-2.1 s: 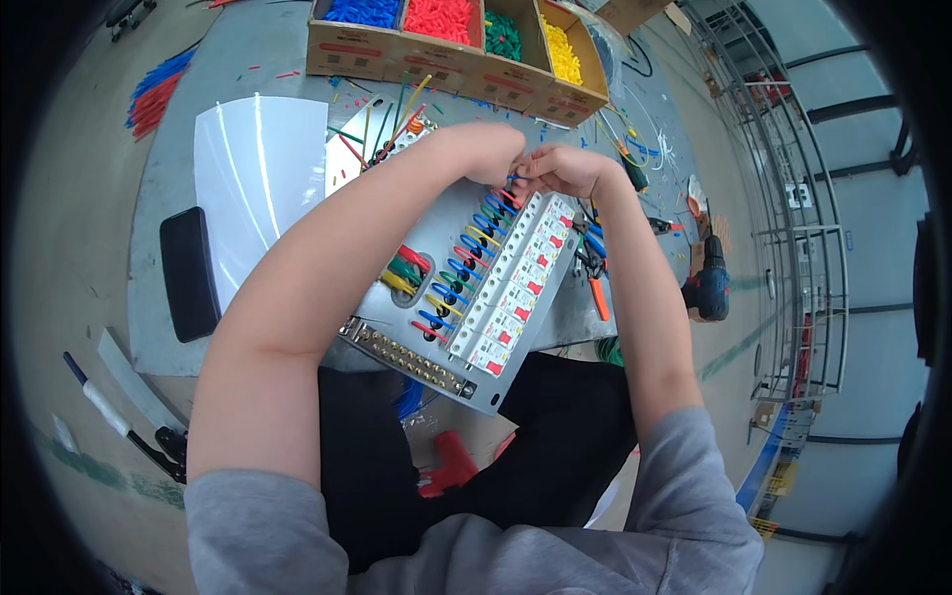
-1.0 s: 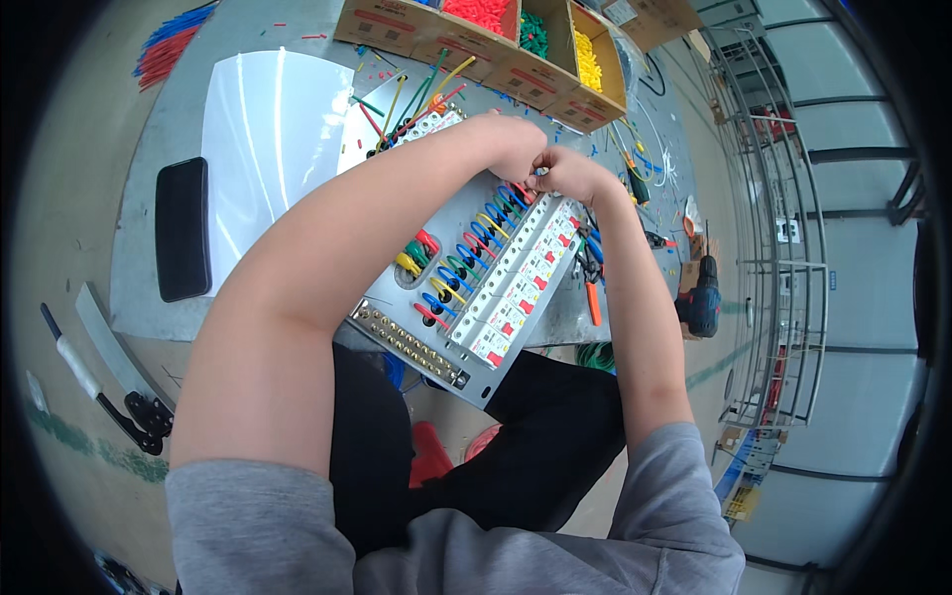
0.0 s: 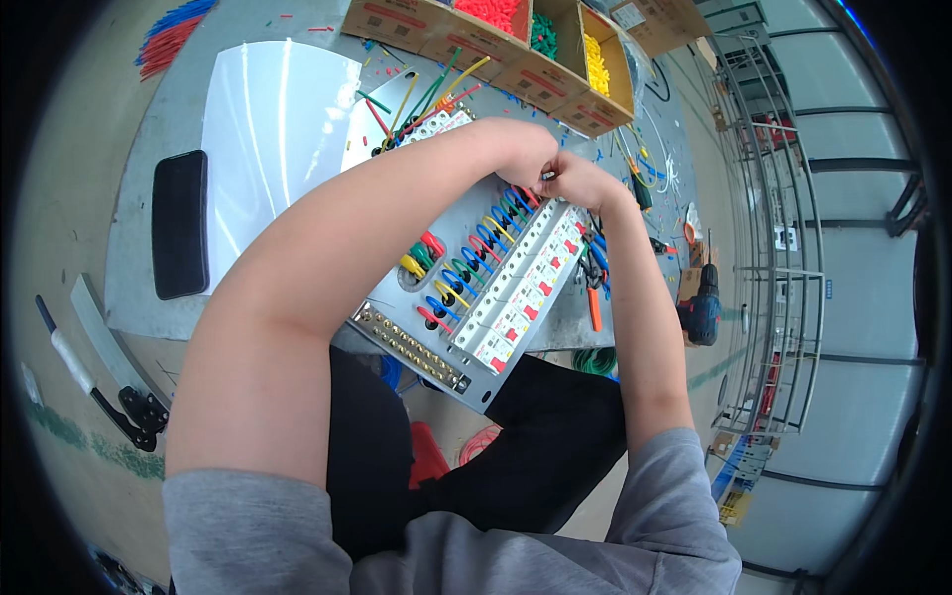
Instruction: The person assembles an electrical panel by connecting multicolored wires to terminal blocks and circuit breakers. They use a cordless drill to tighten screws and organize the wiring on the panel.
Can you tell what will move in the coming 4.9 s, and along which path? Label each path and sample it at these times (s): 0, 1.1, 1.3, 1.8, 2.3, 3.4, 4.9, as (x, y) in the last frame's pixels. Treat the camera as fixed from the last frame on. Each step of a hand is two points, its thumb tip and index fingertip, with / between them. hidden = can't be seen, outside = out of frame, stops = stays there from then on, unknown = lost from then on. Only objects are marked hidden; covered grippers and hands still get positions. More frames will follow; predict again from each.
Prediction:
cordless drill: (702, 312) (702, 312) (702, 312) (684, 317) (738, 273) (688, 185) (690, 313)
left hand: (530, 184)/(523, 177) (540, 177)/(536, 176) (528, 174)/(526, 178) (518, 180)/(517, 188) (530, 181)/(528, 186) (534, 183)/(533, 183) (529, 154)/(514, 156)
right hand: (534, 190)/(532, 191) (585, 191)/(579, 190) (636, 313)/(627, 316) (669, 318)/(684, 310) (724, 274)/(721, 281) (672, 223)/(680, 214) (649, 313)/(663, 315)

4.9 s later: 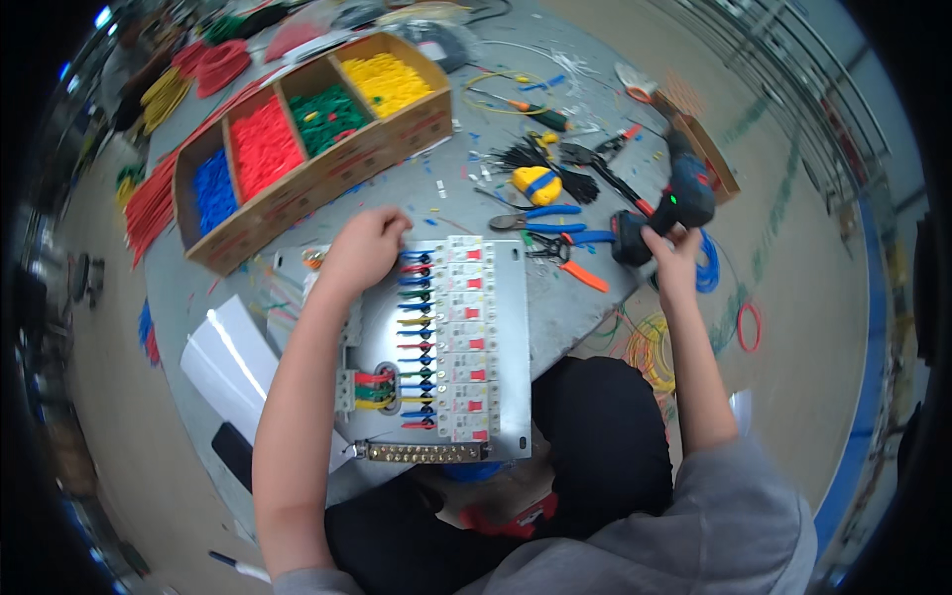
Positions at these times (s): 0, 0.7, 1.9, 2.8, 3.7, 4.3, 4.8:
left hand: (400, 226)/(398, 233) (379, 155)/(400, 179) (395, 155)/(415, 177) (383, 150)/(405, 164) (381, 146)/(401, 162) (386, 160)/(406, 195) (380, 164)/(395, 199)
right hand: (646, 228)/(667, 212) (427, 223)/(447, 232) (428, 212)/(443, 215) (425, 221)/(441, 223) (425, 207)/(432, 219) (436, 241)/(443, 242) (406, 242)/(427, 242)

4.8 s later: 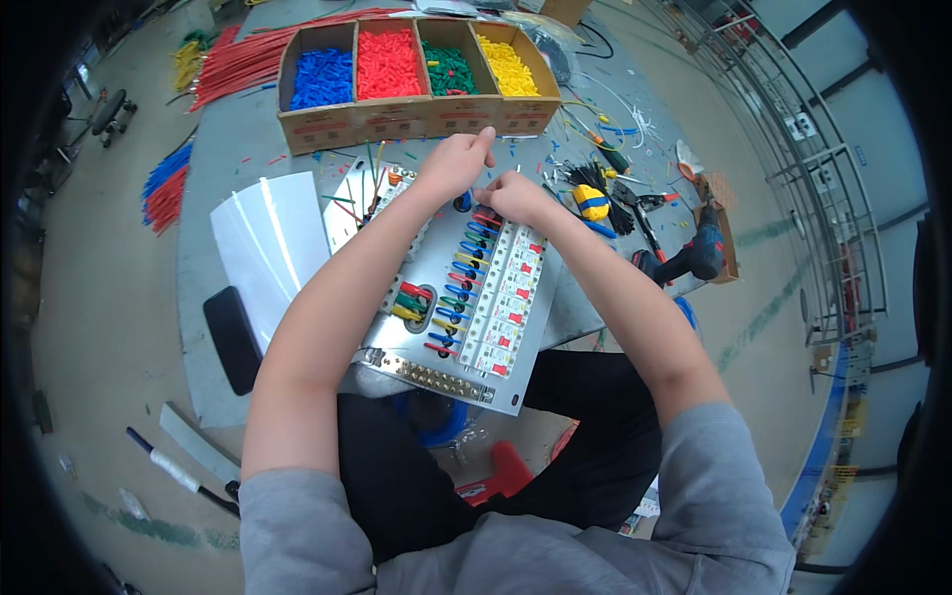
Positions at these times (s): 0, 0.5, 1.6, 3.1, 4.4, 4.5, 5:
metal electrical panel with breakers and wires: (434, 280) (434, 280) (441, 297) (449, 303) stops
left hand: (492, 129)/(484, 163) (484, 191)/(460, 207) (432, 372)/(426, 387) (405, 387)/(399, 392) (455, 404)/(448, 370) (453, 406)/(447, 370) (435, 411)/(442, 390)
right hand: (474, 201)/(488, 210) (474, 195)/(477, 202) (518, 241)/(535, 233) (545, 333)/(555, 310) (534, 279)/(529, 282) (540, 275)/(535, 283) (559, 274)/(552, 290)

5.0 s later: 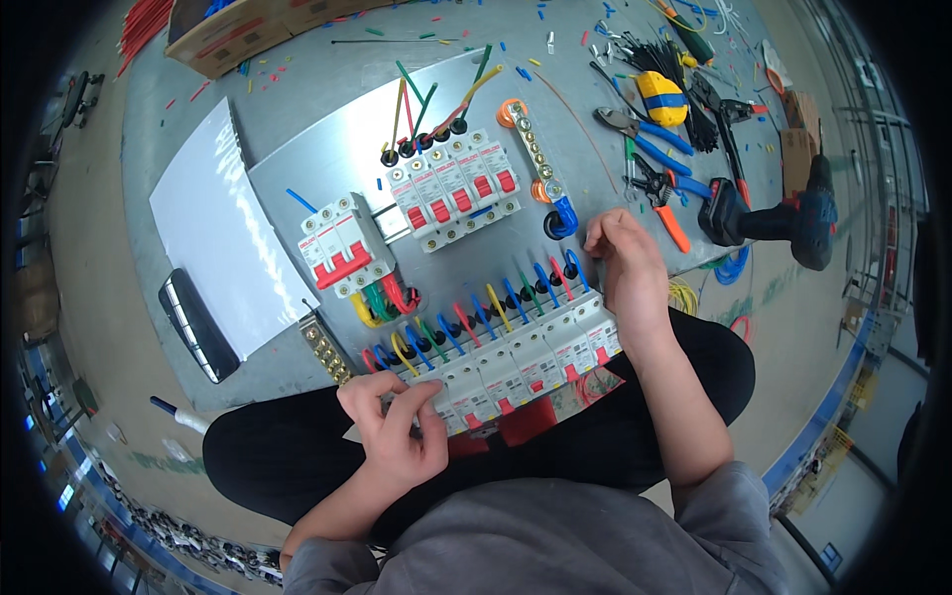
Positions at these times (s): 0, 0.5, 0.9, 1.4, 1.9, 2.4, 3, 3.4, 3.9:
metal electrical panel with breakers and wires: (431, 260) (431, 260) (431, 260) (431, 260) (431, 260) (431, 260) (433, 269) (429, 265) (399, 269)
left hand: (422, 408)/(430, 386) (421, 401)/(432, 386) (425, 392)/(435, 384) (429, 385)/(435, 379) (429, 386)/(434, 381) (336, 348)/(328, 346) (372, 333)/(352, 338) (341, 328)/(328, 330) (270, 347)/(255, 357)
right hand: (610, 216)/(597, 239) (567, 256)/(569, 253) (572, 248)/(572, 245) (543, 263)/(556, 247) (453, 310)/(469, 287) (467, 289)/(468, 279) (519, 403)/(510, 315) (477, 398)/(463, 331) (452, 430)/(455, 338)

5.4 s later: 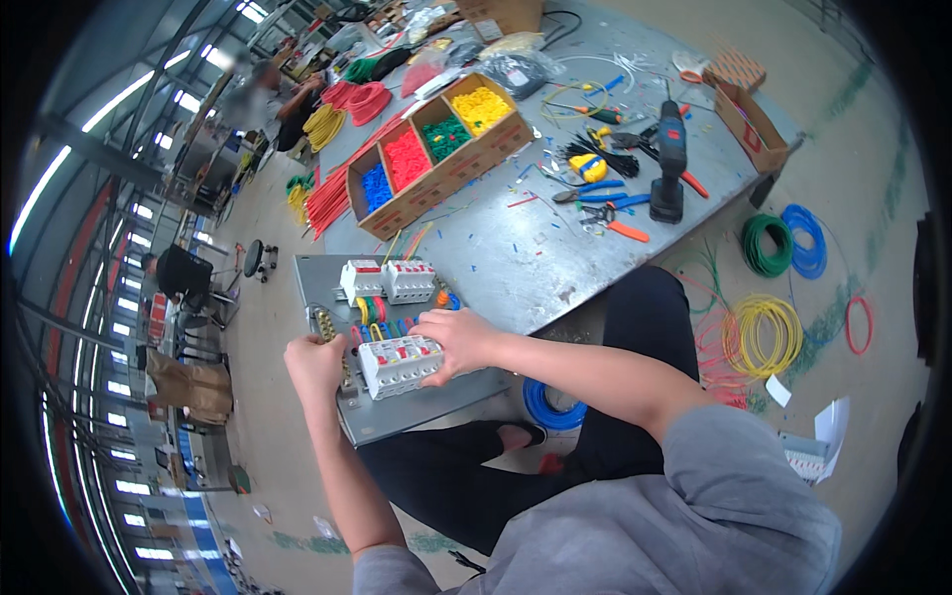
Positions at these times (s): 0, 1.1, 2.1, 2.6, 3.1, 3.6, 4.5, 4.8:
metal electrical panel with breakers and wires: (399, 324) (418, 313) (439, 305) stops
bunch of short colored wire offcuts: hidden hidden (524, 202) (436, 299) (419, 308) (404, 316) (416, 309) (440, 305)
left hand: (336, 337)/(328, 353) (341, 365)/(354, 368) (348, 358)/(331, 362) (411, 305)/(435, 308) (408, 293)/(415, 313) (394, 300)/(401, 317) (399, 295)/(414, 300) (413, 290)/(436, 292)
right hand: (427, 382)/(417, 335) (468, 363)/(446, 321) (529, 201)/(533, 194) (446, 270)/(457, 269) (545, 165)/(553, 159) (534, 169)/(537, 165) (540, 183)/(553, 173) (442, 271)/(457, 272)

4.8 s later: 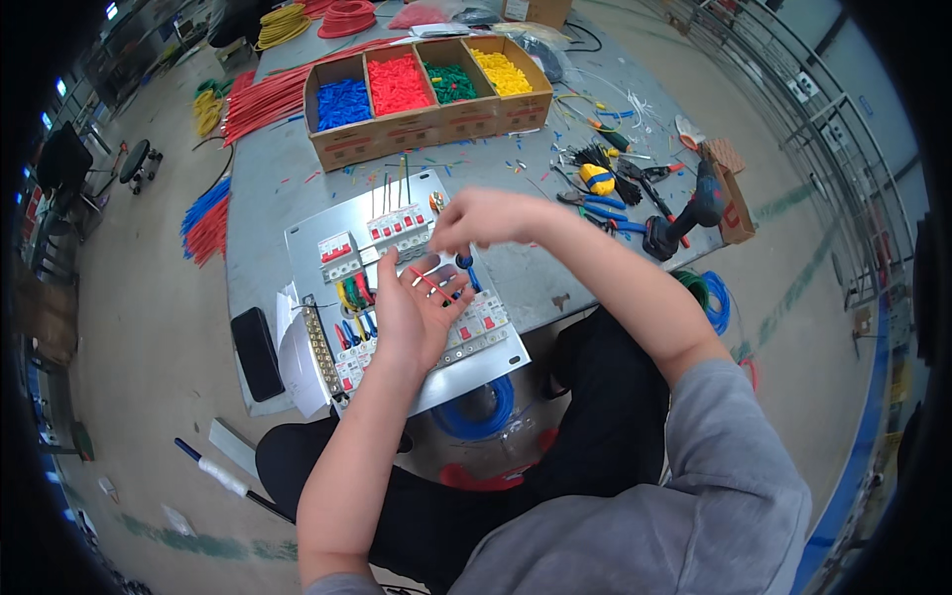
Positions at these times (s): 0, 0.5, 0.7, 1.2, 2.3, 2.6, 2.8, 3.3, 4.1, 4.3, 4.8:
bunch of short colored wire offcuts: (431, 283) (384, 294) (405, 295) (420, 282) (425, 293) (418, 291) (418, 284) (411, 286) stops
left hand: (395, 250)/(429, 264) (371, 264)/(383, 284) (382, 264)/(409, 273) (411, 253)/(418, 287) (403, 263)/(438, 269) (405, 261)/(417, 288) (410, 254)/(417, 285) (388, 259)/(412, 265) (400, 259)/(412, 277) (407, 262)/(415, 282) (410, 266)/(416, 284)
right hand: (440, 236)/(449, 242) (560, 223)/(570, 214) (548, 224)/(557, 220) (531, 180)/(534, 183) (479, 227)/(490, 228) (448, 197)/(455, 196) (468, 166)/(475, 161) (470, 171)/(470, 172) (461, 179)/(469, 189) (545, 165)/(544, 155) (544, 174)/(548, 172)

